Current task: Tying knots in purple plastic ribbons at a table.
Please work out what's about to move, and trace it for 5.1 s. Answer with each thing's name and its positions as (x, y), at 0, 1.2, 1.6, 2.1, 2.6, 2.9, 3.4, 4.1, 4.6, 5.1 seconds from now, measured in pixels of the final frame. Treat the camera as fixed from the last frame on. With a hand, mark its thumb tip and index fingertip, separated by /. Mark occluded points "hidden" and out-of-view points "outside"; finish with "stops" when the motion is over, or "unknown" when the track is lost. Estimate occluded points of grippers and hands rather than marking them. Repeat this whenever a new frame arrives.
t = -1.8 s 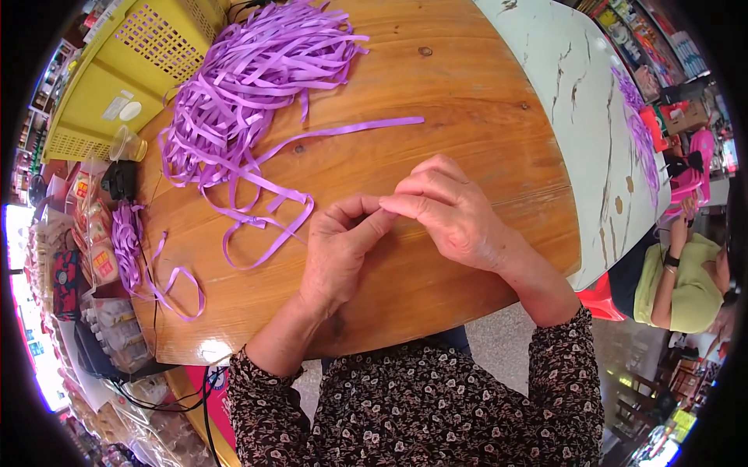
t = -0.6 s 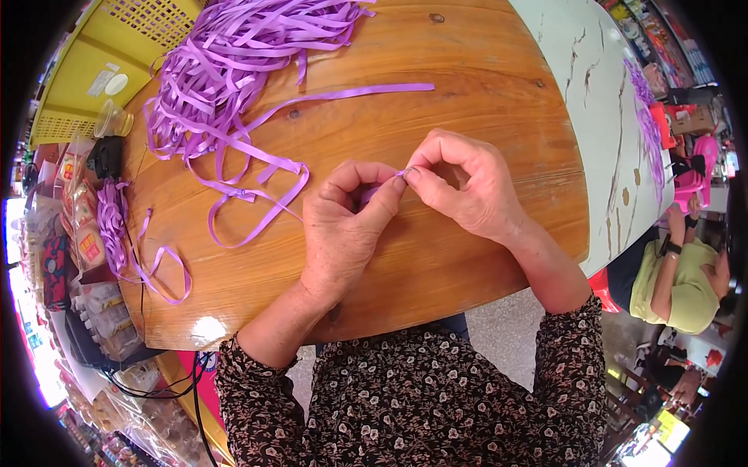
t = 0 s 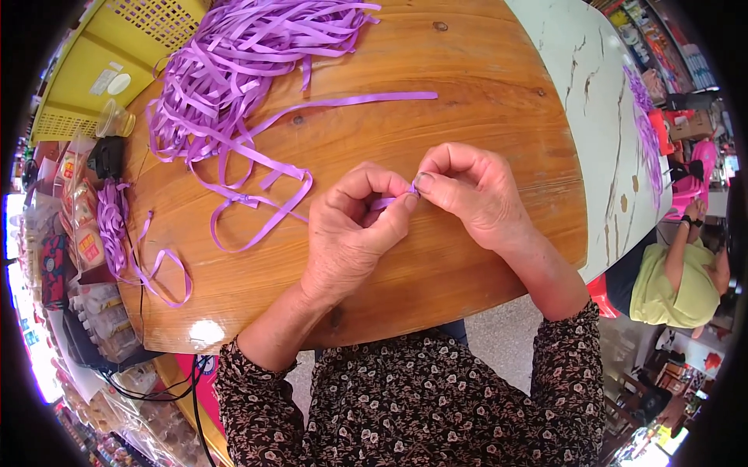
purple plastic ribbon: (386, 201) (403, 194) (414, 200) (413, 197) (414, 204) (407, 202) (410, 194) (413, 199) (410, 192) (410, 192)
left hand: (411, 196)/(407, 192) (393, 196)/(400, 188) (401, 204)/(407, 200) (404, 203)/(405, 193) (403, 213)/(410, 205) (396, 209)/(406, 202) (399, 197)/(409, 194) (400, 198)/(412, 199) (392, 190)/(402, 194) (395, 191)/(406, 195)
right hand: (420, 182)/(421, 185) (422, 198)/(422, 187) (424, 197)/(428, 186) (426, 191)/(427, 175) (435, 201)/(435, 193) (426, 207)/(427, 195) (422, 202)/(430, 194) (425, 205)/(434, 202) (435, 192)/(446, 184) (424, 202)/(427, 190)

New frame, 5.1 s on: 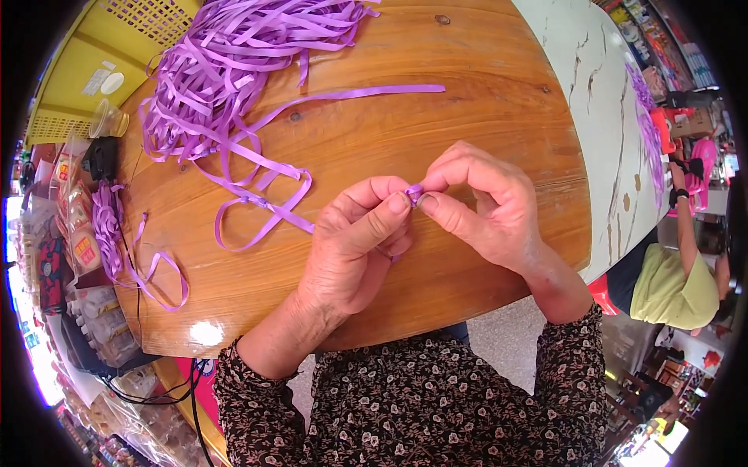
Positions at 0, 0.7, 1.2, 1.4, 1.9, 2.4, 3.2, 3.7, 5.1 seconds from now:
purple plastic ribbon: (413, 193) (411, 196) (421, 203) (425, 205) (434, 203) (422, 205) (406, 189) (412, 174) (408, 188)
left hand: (397, 193)/(408, 197) (402, 196)/(409, 194) (407, 198)/(414, 200) (403, 202)/(414, 199) (415, 214)/(416, 202) (406, 204)/(407, 201) (388, 182)/(382, 175) (401, 192)/(395, 183) (402, 197)/(409, 189)
right hand: (427, 204)/(430, 191) (428, 198)/(432, 192) (433, 215)/(444, 207) (437, 211)/(444, 200) (443, 202)/(455, 194) (450, 201)/(454, 164) (439, 228)/(435, 217) (459, 188)/(430, 156) (430, 193)/(416, 175)

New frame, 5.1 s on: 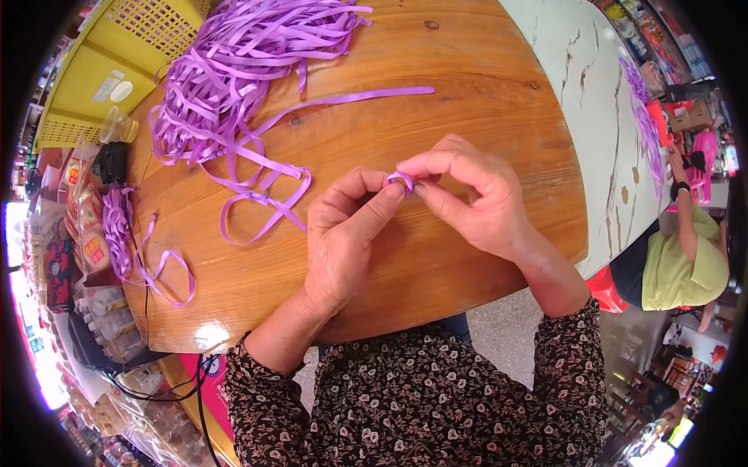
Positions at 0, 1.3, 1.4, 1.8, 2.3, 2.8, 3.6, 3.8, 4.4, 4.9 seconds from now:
purple plastic ribbon: (400, 182) (403, 185) (407, 184) (399, 186) (409, 193) (423, 188) (410, 199) (403, 190) (392, 185) (407, 186)
left hand: (394, 190)/(400, 183) (402, 192)/(397, 184) (404, 196)/(400, 185) (388, 191)/(396, 178) (401, 201)/(404, 193) (407, 200)/(404, 191) (402, 201)/(397, 191) (394, 194)/(388, 189) (380, 188)/(374, 180) (393, 193)/(387, 188)
right hand: (421, 187)/(407, 170) (420, 182)/(419, 182) (423, 180)/(419, 184) (418, 198)/(415, 181) (428, 192)/(432, 190) (439, 173)/(444, 169) (429, 205)/(420, 179) (438, 190)/(439, 171) (432, 194)/(425, 147) (444, 175)/(448, 165)

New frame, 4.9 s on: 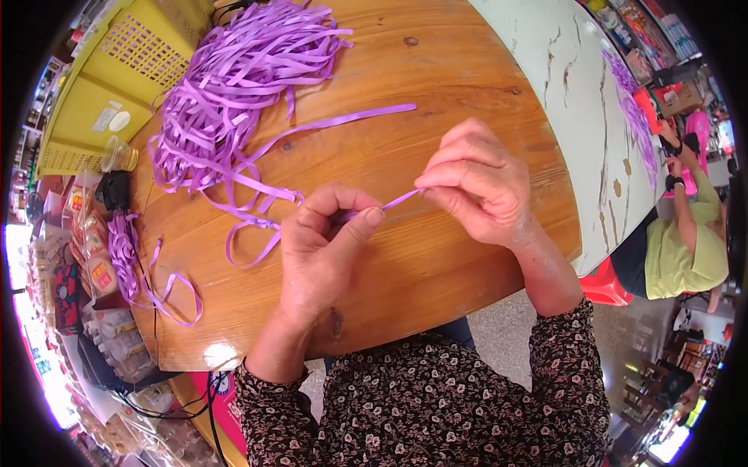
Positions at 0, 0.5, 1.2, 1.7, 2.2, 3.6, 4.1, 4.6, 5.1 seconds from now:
purple plastic ribbon: (392, 203) (358, 136) (361, 202) (356, 177) (359, 189) (318, 194) (339, 193) (381, 203) (368, 177)
left hand: (379, 211)/(373, 207) (352, 159)/(399, 170) (152, 198)/(133, 188) (318, 197)/(324, 193) (305, 195)/(299, 146) (384, 202)/(374, 175) (361, 189)/(356, 188) (369, 192)/(366, 184) (364, 190)/(361, 182)
right hand: (426, 189)/(428, 181) (391, 286)/(351, 202) (388, 197)/(371, 181) (391, 169)/(390, 149) (396, 182)/(382, 172) (411, 188)/(403, 179) (408, 190)/(391, 179) (402, 220)/(389, 212) (385, 196)/(364, 174)

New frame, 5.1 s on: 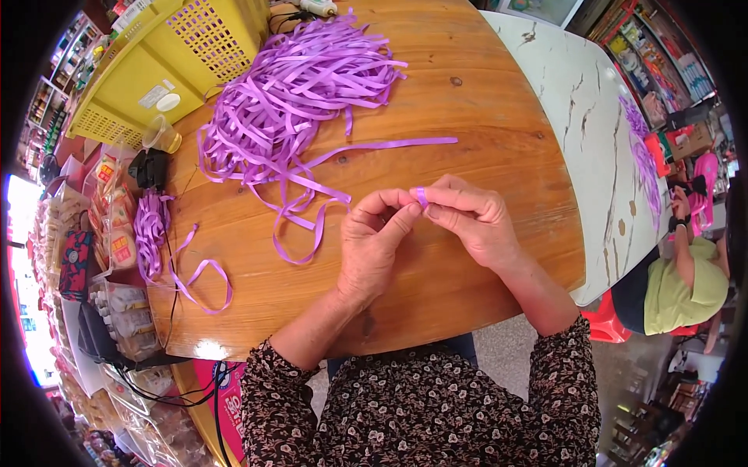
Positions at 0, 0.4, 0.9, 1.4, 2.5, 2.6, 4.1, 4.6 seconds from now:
purple plastic ribbon: (418, 196) (414, 198) (418, 204) (407, 211) (422, 206) (422, 207) (410, 207) (424, 209)
right hand: (430, 214)/(417, 193) (430, 212)/(420, 196) (424, 219)/(413, 194) (433, 230)/(416, 205) (438, 206)/(431, 193) (436, 209)/(431, 197) (431, 211)/(428, 201) (437, 206)/(432, 208)

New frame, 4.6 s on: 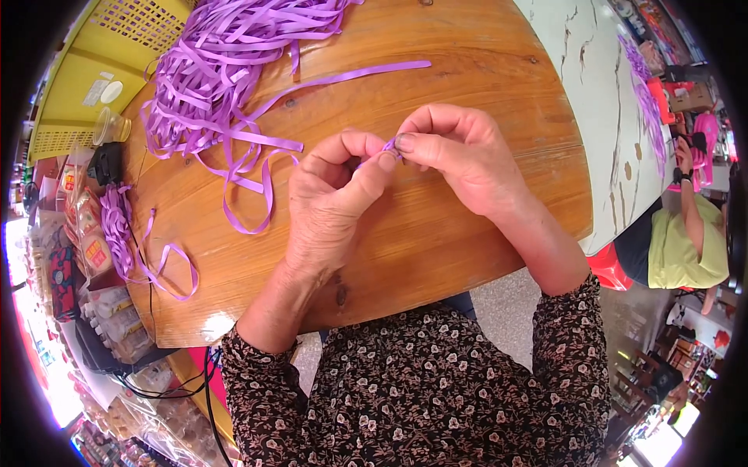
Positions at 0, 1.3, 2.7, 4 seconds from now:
purple plastic ribbon: (389, 148) (388, 151) (374, 155) (358, 114)
left hand: (388, 159)/(385, 151) (373, 156)/(382, 154) (363, 159)/(362, 155) (288, 161)/(293, 155)
right hand: (405, 143)/(400, 146) (403, 165)/(399, 154) (410, 158)/(406, 146) (599, 68)/(590, 57)

